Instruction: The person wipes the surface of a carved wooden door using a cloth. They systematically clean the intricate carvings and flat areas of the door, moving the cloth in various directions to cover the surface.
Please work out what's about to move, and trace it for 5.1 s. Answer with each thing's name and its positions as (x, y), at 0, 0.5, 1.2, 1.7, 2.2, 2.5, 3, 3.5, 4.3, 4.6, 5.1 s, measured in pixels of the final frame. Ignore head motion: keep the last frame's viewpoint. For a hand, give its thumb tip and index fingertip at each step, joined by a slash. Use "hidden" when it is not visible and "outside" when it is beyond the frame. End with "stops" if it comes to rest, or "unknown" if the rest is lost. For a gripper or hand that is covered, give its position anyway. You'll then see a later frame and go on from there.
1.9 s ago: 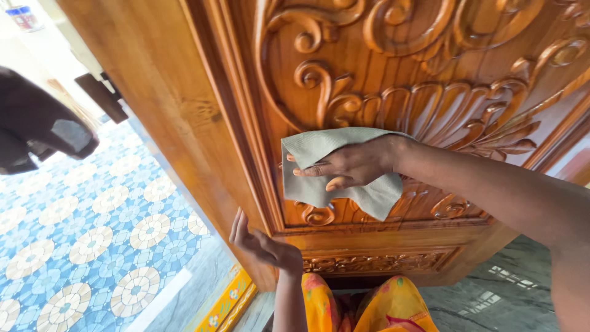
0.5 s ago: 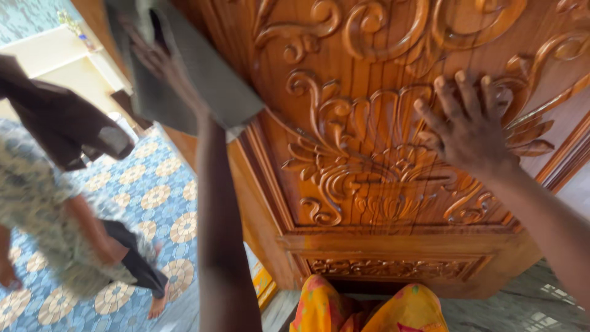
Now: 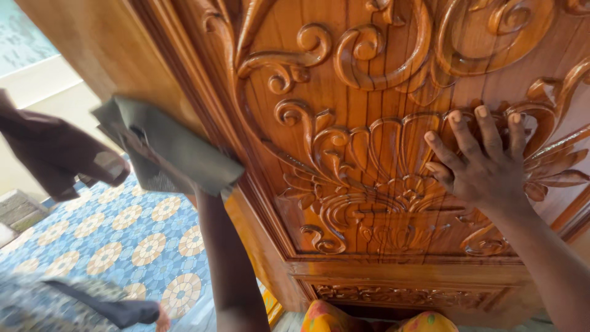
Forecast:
grey-green cleaning cloth: (166, 149) (216, 207) (296, 211) (372, 199) (423, 169) (419, 175) (472, 176) (446, 183) (447, 214) (482, 202) (409, 171)
left hand: (166, 137)/(136, 135) (223, 192)/(190, 194) (322, 192)/(298, 181) (412, 195)/(397, 172) (477, 185)/(506, 157) (430, 166)/(436, 143) (484, 178)/(509, 143) (366, 169)/(347, 135) (315, 178)/(288, 153) (315, 176)/(288, 152) (317, 179)/(292, 156)
right hand: (428, 166)/(425, 133) (431, 168)/(430, 135) (474, 162)/(499, 122) (479, 160)/(516, 125) (486, 159)/(506, 129) (494, 171)/(523, 141) (466, 233)/(469, 212) (470, 161)/(528, 131) (447, 195)/(479, 175) (465, 177)/(520, 157) (365, 166)/(376, 124)

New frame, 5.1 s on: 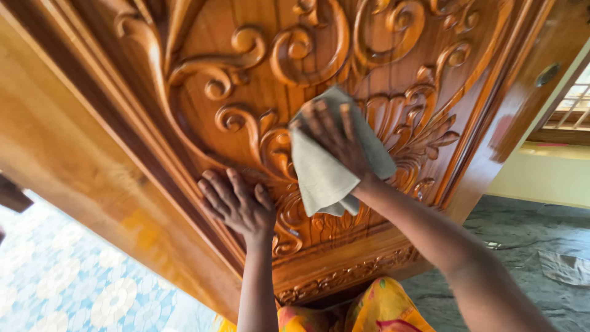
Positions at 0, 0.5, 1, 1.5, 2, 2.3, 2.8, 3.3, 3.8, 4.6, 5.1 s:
grey-green cleaning cloth: (336, 152) (327, 172) (338, 173) (397, 168) (398, 144) (397, 149) (385, 156) (360, 149) (349, 145) (354, 176) (347, 204)
left hand: (258, 182)/(227, 166) (327, 220)/(306, 198) (324, 183)/(301, 163) (396, 161)/(400, 130) (401, 154)/(432, 129) (407, 147)/(427, 116) (376, 153)/(367, 122) (347, 158)/(318, 134) (339, 142)/(307, 123) (344, 176)/(312, 163) (344, 205)/(316, 195)
right hand: (298, 159)/(298, 118) (299, 184)/(278, 161) (334, 167)/(349, 127) (442, 157)/(485, 139) (411, 167)/(406, 156) (418, 145)/(433, 126) (387, 147)/(417, 114) (358, 151)/(376, 107) (355, 138)/(376, 97) (356, 173)/(377, 138) (352, 202)/(365, 172)

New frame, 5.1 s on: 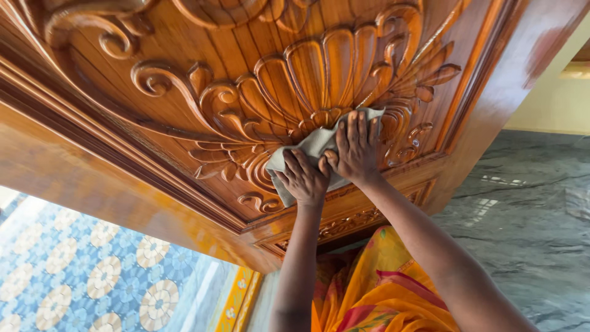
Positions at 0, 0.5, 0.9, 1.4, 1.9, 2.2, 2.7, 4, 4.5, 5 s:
grey-green cleaning cloth: (323, 155) (334, 189) (333, 163) (324, 104) (315, 88) (317, 85) (323, 107) (326, 131) (322, 117) (303, 79)
left hand: (321, 156)/(291, 147) (333, 188)/(308, 178) (324, 161)/(302, 144) (318, 93)/(283, 63) (304, 82)/(254, 61) (306, 85)/(252, 77) (314, 108)/(261, 103) (310, 131)/(269, 121) (324, 120)/(285, 103) (295, 75)/(258, 48)
right hand: (327, 153)/(340, 119) (339, 189)/(351, 161) (337, 162)/(355, 130) (335, 96)/(365, 48) (324, 84)/(347, 24) (329, 83)/(345, 25) (333, 109)/(352, 60) (320, 113)/(335, 82) (324, 111)/(340, 71) (304, 66)/(329, 9)

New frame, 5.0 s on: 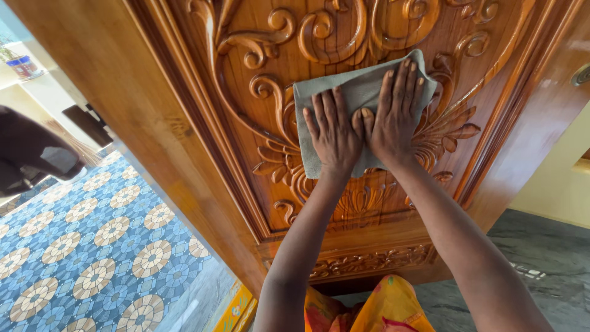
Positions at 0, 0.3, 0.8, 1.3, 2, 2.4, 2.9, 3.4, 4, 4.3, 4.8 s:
grey-green cleaning cloth: (361, 115) (360, 116) (364, 129) (365, 150) (366, 173) (369, 175) (405, 165) (418, 181) (406, 208) (409, 210) (426, 203)
left hand: (356, 112)/(333, 88) (354, 117)/(331, 98) (359, 132)/(335, 117) (362, 153)/(342, 138) (363, 175)/(346, 160) (367, 177)/(359, 164) (416, 171)/(424, 145) (426, 192)/(451, 170) (408, 215)/(428, 196) (407, 225)/(419, 203) (416, 222)/(417, 204)
right hand: (365, 106)/(393, 71) (362, 110)/(390, 77) (366, 128)/(392, 98) (369, 149)/(391, 123) (369, 172)/(386, 149) (373, 173)/(395, 151) (410, 177)/(434, 163) (409, 201)/(431, 184) (402, 220)/(420, 206) (410, 221)/(427, 206) (422, 203)/(446, 185)

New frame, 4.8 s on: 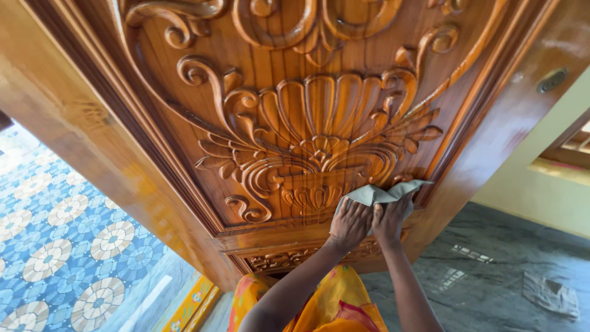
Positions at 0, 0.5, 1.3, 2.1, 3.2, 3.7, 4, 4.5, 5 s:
grey-green cleaning cloth: (380, 201) (385, 184) (311, 152) (208, 162) (339, 140) (389, 126) (397, 124) (468, 107) (516, 95)
left hand: (369, 219)/(372, 200) (364, 207)/(365, 190) (290, 197)/(271, 185) (198, 178)/(173, 159) (352, 150)/(358, 113) (398, 130)/(427, 101) (364, 121)/(394, 89) (226, 173)/(204, 151) (226, 178)/(206, 158)
right hand: (375, 202)/(400, 185) (372, 186)/(400, 162) (279, 143)/(319, 109) (187, 166)/(162, 139) (381, 125)/(406, 99) (386, 157)/(395, 135) (399, 112)/(425, 78) (455, 78)/(513, 56) (503, 57)/(527, 54)

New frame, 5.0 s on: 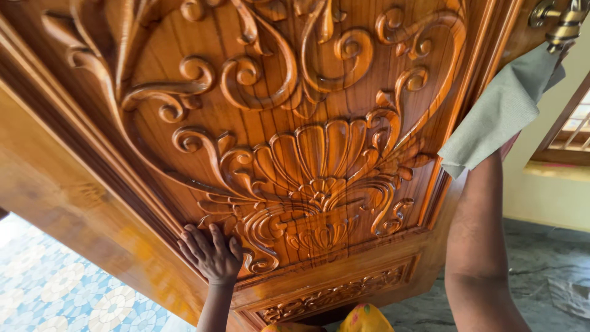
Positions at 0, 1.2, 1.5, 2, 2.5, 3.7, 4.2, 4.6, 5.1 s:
grey-green cleaning cloth: (502, 109) (368, 150) (275, 172) (260, 201) (253, 197) (89, 219) (195, 293) (235, 316) (274, 300)
left hand: (233, 238)/(210, 222) (227, 239)/(203, 223) (228, 236)/(210, 221) (240, 275)/(227, 257) (264, 215)/(245, 198) (105, 218)/(100, 214) (192, 276)/(193, 273) (232, 291)/(236, 290) (274, 271)/(277, 273)
right hand: (480, 77)/(503, 69) (334, 140)/(348, 118) (234, 176)/(244, 138) (252, 197)/(224, 181) (253, 187)/(237, 171) (313, 183)/(312, 154) (318, 184)/(323, 157) unknown

